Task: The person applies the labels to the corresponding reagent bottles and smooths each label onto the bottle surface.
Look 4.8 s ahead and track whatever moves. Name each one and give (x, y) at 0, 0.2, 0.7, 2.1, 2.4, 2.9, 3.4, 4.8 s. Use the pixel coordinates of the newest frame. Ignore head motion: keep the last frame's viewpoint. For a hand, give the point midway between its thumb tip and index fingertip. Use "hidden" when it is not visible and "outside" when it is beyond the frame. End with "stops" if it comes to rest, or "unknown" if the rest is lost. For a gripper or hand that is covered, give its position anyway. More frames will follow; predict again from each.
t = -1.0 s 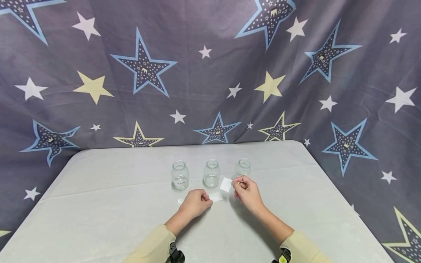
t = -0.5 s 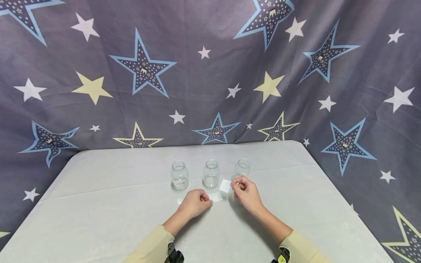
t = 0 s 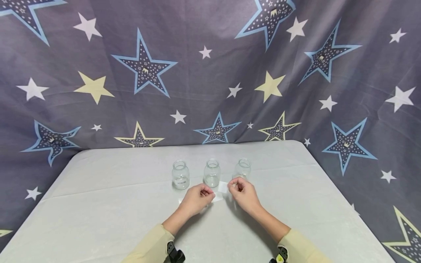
white handwritten label: (223, 187) (221, 188) (220, 189) (217, 188) (217, 189) (217, 188) (215, 184) (214, 182)
left hand: (209, 194) (211, 192) (212, 187) (206, 187) (207, 189) (207, 188) (206, 185) (204, 182)
right hand: (224, 185) (222, 185) (220, 188) (220, 186) (218, 187) (218, 187) (217, 184) (216, 179)

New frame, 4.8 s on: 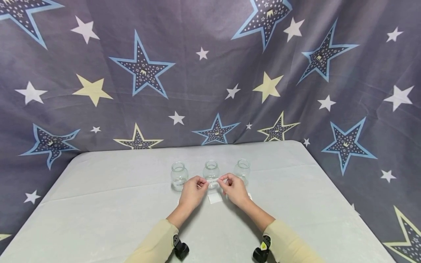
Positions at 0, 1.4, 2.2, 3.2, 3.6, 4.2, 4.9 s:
left hand: (203, 183) (200, 176) (202, 175) (201, 176) (201, 175) (198, 180) (217, 192)
right hand: (215, 181) (214, 174) (214, 173) (215, 174) (214, 174) (216, 177) (231, 185)

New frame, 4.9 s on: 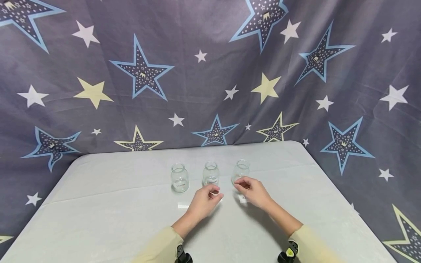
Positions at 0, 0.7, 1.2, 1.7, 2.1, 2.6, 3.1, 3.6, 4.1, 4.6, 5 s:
left hand: (217, 192) (233, 198) (235, 198) (235, 198) (235, 198) (233, 196) (233, 196) (234, 196) stops
right hand: (231, 184) (244, 194) (244, 196) (243, 197) (242, 197) (240, 195) (240, 192) (236, 195) stops

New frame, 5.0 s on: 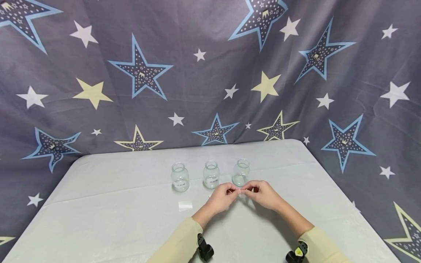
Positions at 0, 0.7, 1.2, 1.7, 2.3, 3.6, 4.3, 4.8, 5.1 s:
white handwritten label: (241, 191) (243, 189) (246, 185) (250, 181) (251, 180) (248, 182) (243, 183) (240, 185) (238, 185)
left hand: (236, 192) (235, 193) (235, 194) (236, 194) (241, 200) (235, 199) (234, 185) (232, 182) (231, 182)
right hand: (237, 191) (242, 187) (247, 183) (252, 178) (254, 178) (250, 179) (243, 180) (239, 184) (236, 186)

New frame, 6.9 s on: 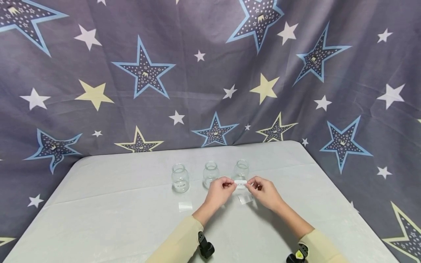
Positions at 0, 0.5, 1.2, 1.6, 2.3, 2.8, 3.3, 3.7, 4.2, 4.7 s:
left hand: (231, 184) (232, 182) (234, 182) (234, 182) (233, 182) (233, 181) (232, 180) (230, 174) stops
right hand: (242, 185) (243, 185) (245, 182) (245, 181) (244, 180) (244, 180) (244, 175) stops

